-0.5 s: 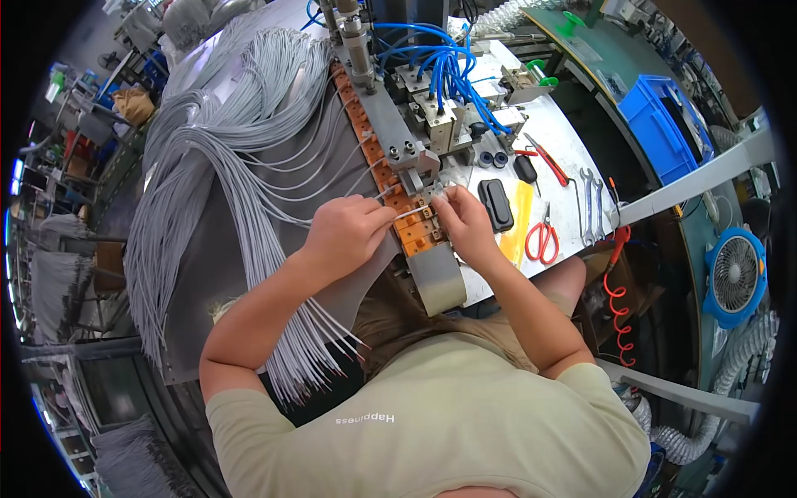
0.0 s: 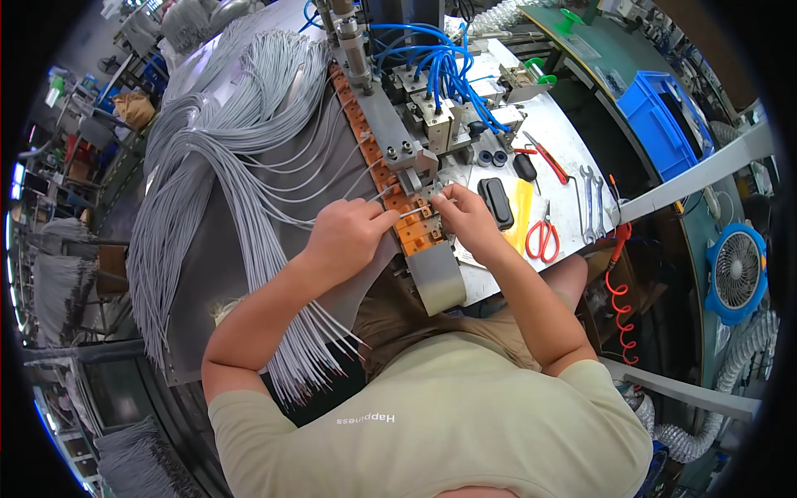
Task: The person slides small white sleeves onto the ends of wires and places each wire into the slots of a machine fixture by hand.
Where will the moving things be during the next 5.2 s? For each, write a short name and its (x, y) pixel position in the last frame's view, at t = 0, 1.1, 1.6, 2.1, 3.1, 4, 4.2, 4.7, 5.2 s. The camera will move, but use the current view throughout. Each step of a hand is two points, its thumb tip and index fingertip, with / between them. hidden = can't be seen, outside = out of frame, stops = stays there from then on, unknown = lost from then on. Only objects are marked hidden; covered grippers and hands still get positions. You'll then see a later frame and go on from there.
single gray wire: (403, 215) (340, 196) stops
small bunch of gray wires: hidden hidden (271, 232) (366, 271) (366, 225) (366, 232) (367, 234) (366, 230) (373, 240)
small white sleeve: hidden (411, 301) (459, 275) (445, 225) (420, 215) (409, 219) (412, 220) (412, 217) (426, 208)
left hand: (380, 229)/(391, 218) (255, 270)/(247, 234) (281, 249)/(281, 248) (403, 280)/(414, 270) (391, 231)/(394, 226) (388, 232)/(387, 222) (388, 235)/(388, 227) (389, 227)/(397, 213) (399, 247)/(404, 228)
right hand: (430, 196)/(435, 205) (409, 307)/(418, 307) (451, 290)/(461, 285) (442, 242)/(451, 237) (417, 232)/(421, 225) (408, 232)/(410, 224) (410, 233)/(412, 226) (414, 224)/(423, 219) (435, 196)/(440, 204)

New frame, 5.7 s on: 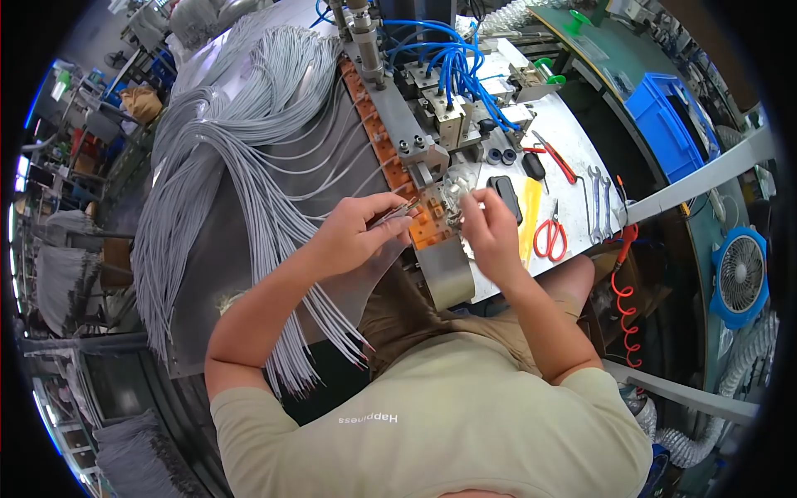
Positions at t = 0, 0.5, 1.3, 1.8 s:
right hand: (460, 200)/(462, 210) (426, 238)/(429, 226) (425, 229)/(427, 223) (424, 230)/(428, 223)

